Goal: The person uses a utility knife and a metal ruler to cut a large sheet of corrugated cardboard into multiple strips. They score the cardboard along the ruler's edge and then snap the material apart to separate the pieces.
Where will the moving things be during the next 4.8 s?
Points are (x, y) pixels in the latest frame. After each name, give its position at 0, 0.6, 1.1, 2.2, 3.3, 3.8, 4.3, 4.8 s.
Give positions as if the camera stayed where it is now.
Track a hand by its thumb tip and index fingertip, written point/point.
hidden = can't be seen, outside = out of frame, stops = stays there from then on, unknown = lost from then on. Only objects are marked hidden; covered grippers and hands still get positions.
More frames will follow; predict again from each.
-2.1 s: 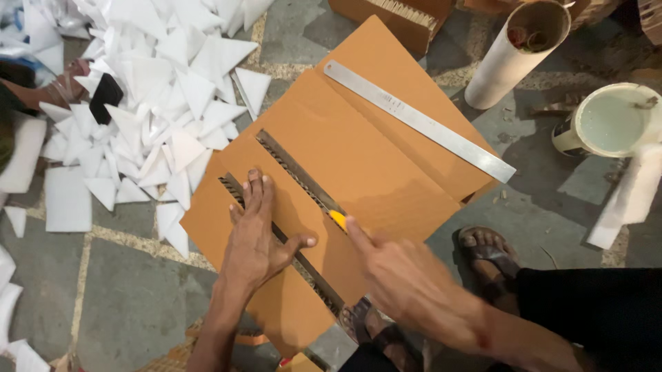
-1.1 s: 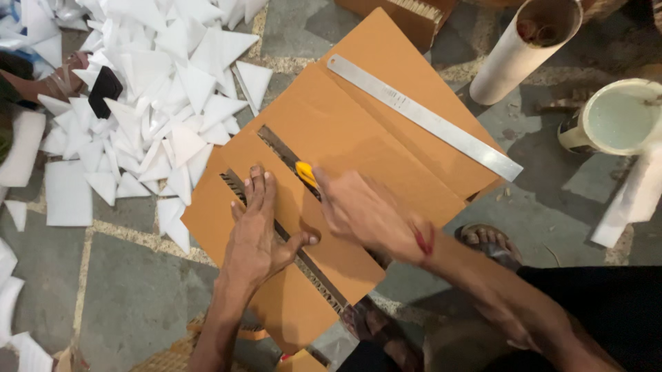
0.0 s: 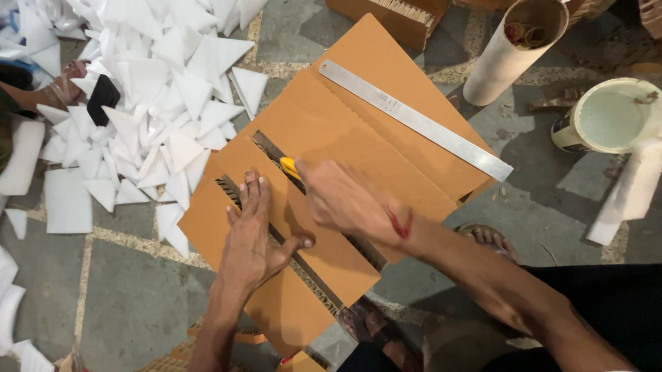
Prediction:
yellow utility knife: (291, 167) (278, 156) (362, 232) (425, 270) (404, 142) stops
cardboard sheet with two grooves: (312, 211) (311, 212) (313, 208) (309, 214) (306, 210) (302, 203) (302, 212) (298, 217)
left hand: (313, 244)/(260, 179) (311, 245)/(259, 178) (313, 244)/(258, 178) (311, 247)/(257, 181) (311, 245)/(259, 179) (306, 248)/(250, 181) (290, 239)/(251, 176) (290, 247)/(256, 182)
right hand: (318, 189)/(312, 175) (298, 171)/(290, 156) (392, 255)/(369, 221) (459, 297)/(440, 247) (226, 138)/(238, 135) (352, 312)/(366, 279) (267, 227)/(276, 196) (272, 254)/(294, 198)

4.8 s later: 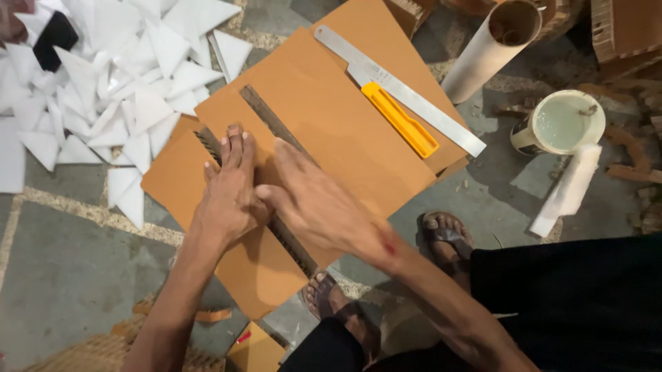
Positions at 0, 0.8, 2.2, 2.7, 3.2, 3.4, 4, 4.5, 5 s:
cardboard sheet with two grooves: (288, 170) (286, 176) (277, 184) (277, 188) (271, 176) (273, 167) (286, 162) (106, 198) (162, 199)
left hand: (273, 205)/(244, 137) (292, 209)/(236, 138) (286, 207)/(227, 136) (213, 233)/(184, 220) (243, 211)/(153, 186) (252, 207)/(163, 181) (216, 221)/(153, 192) (2, 333)/(6, 306) (240, 222)/(221, 221)
right hand: (267, 194)/(288, 148) (326, 264)/(347, 235) (292, 184)/(266, 100) (294, 198)/(269, 117) (293, 194)/(269, 115) (293, 191)/(266, 115) (303, 169)/(280, 87) (118, 122)/(112, 80) (234, 150)/(221, 130)

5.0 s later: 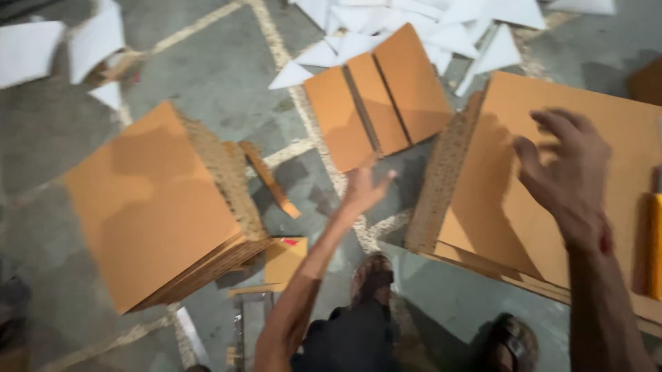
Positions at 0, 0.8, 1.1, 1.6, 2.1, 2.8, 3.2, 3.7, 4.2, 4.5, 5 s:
yellow utility knife: (656, 240) (656, 240) (656, 240) (656, 240) (656, 240) outside outside outside outside (578, 333) (579, 341)
metal ruler: outside outside outside outside outside outside outside outside (650, 247) (595, 208) (582, 216)
cardboard sheet with two grooves: (376, 101) (386, 96) (325, 149) (346, 68) (351, 169) (375, 164) stops
plain cardboard sheet: (564, 191) (564, 191) (564, 191) (564, 191) (564, 191) (564, 191) (580, 229) (583, 225) (600, 222) (592, 209) (582, 214)
left hand: (394, 174)/(378, 156) (354, 126)/(339, 130) (313, 189)/(301, 182) (346, 116)/(333, 119) (324, 205)/(308, 197) (493, 226)/(509, 168) (568, 186)/(574, 128) (569, 191)/(571, 130) (559, 222)/(587, 148) (565, 233)/(590, 162) (562, 226)/(580, 153)
right hand: (523, 145)/(537, 125) (543, 171)/(544, 160) (543, 172)/(544, 161) (547, 174)/(547, 164) (547, 177)/(548, 163) outside outside outside (594, 339)/(569, 341) (556, 310)/(534, 321) (548, 315)/(535, 322)

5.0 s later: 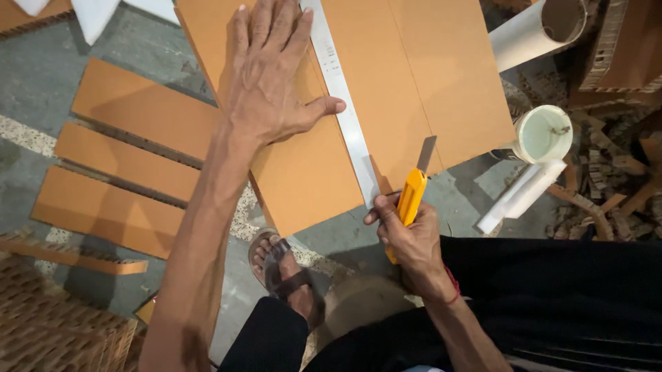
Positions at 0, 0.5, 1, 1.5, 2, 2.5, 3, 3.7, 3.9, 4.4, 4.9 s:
yellow utility knife: (411, 202) (413, 192) (416, 192) (417, 192) (415, 189) (409, 192) (404, 198) (406, 202) (406, 203) (428, 201) (349, 40)
metal ruler: (340, 101) (337, 86) (336, 79) (334, 81) (330, 79) (322, 84) (328, 103) (328, 104) (329, 104) (322, 78) (320, 95)
plain cardboard sheet: (346, 88) (345, 76) (357, 70) (357, 74) (353, 73) (343, 76) (338, 88) (339, 88) (340, 89) (353, 71) (352, 87)
left hand: (341, 109)/(304, 11) (343, 108)/(294, 6) (348, 113)/(285, 9) (348, 115)/(286, 12) (345, 116)/(303, 17) (341, 121)/(296, 20) (342, 125)/(291, 16) (340, 126)/(291, 15) (341, 128)/(292, 15) (339, 124)/(296, 12) (334, 136)/(289, 25)
right hand: (381, 199)/(377, 210) (382, 194)/(377, 208) (384, 195)/(381, 213) (385, 194)/(383, 212) (383, 193)/(380, 212) (377, 194)/(373, 211) (374, 197)/(369, 212) (374, 201)/(368, 215) (374, 203)/(369, 214) (399, 198)/(393, 200) (346, 56)/(357, 31)

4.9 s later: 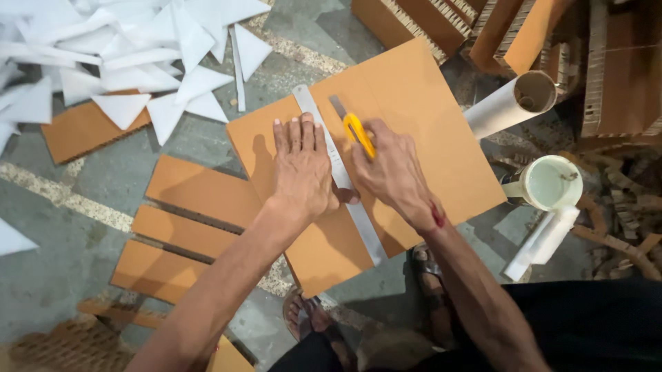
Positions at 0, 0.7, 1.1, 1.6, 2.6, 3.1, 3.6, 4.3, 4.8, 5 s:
yellow utility knife: (358, 133) (329, 117) (312, 98) (326, 124) (403, 272) (414, 297) (428, 225) (327, 114) (328, 121) (354, 173)
plain cardboard sheet: (364, 165) (361, 165) (357, 162) (354, 161) (349, 167) (352, 170) (356, 160) stops
right hand: (356, 144)/(364, 123) (328, 123)/(326, 108) (316, 108)/(324, 107) (331, 133)/(325, 118) (403, 285)/(397, 248) (424, 336)/(411, 291) (419, 236)/(432, 202) (326, 121)/(325, 100) (325, 127)/(336, 129) (358, 184)/(359, 177)

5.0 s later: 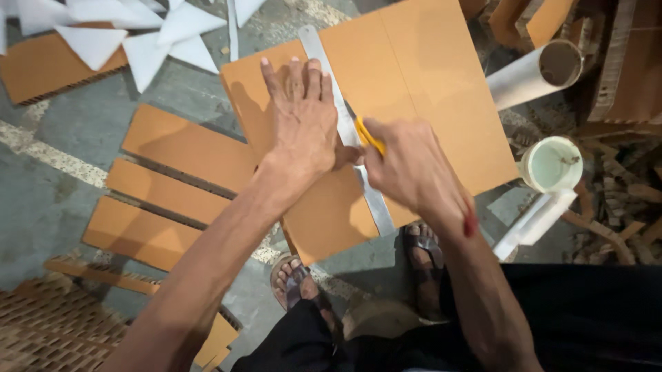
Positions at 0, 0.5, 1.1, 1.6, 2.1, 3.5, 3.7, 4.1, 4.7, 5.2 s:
yellow utility knife: (368, 135) (413, 260) (435, 180) (364, 95) (336, 57) (405, 221) (407, 252) (452, 296) (477, 214) (505, 203)
metal ruler: (346, 131) (346, 130) (385, 101) (406, 105) (406, 105) (406, 105) (406, 105) (406, 105) (418, 127) (431, 96)
plain cardboard sheet: (367, 121) (369, 123) (361, 114) (367, 117) (362, 118) (366, 113) (365, 115) (384, 113) (381, 129) (374, 144)
left hand: (361, 161)/(317, 69) (360, 163)/(318, 66) (390, 128)/(357, 58) (381, 243)/(346, 164) (381, 247)/(346, 159) (381, 238)/(345, 159) (380, 240)/(341, 158) (363, 210)/(321, 116) (322, 126)/(276, 46) (293, 183)/(249, 163)
right hand: (372, 148)/(374, 140) (418, 292)/(412, 260) (412, 184)/(425, 174) (361, 108)/(369, 69) (336, 62)/(333, 39) (404, 233)/(400, 201) (404, 272)/(411, 241) (438, 285)/(447, 271) (445, 217)/(458, 214) (477, 187)/(481, 162)

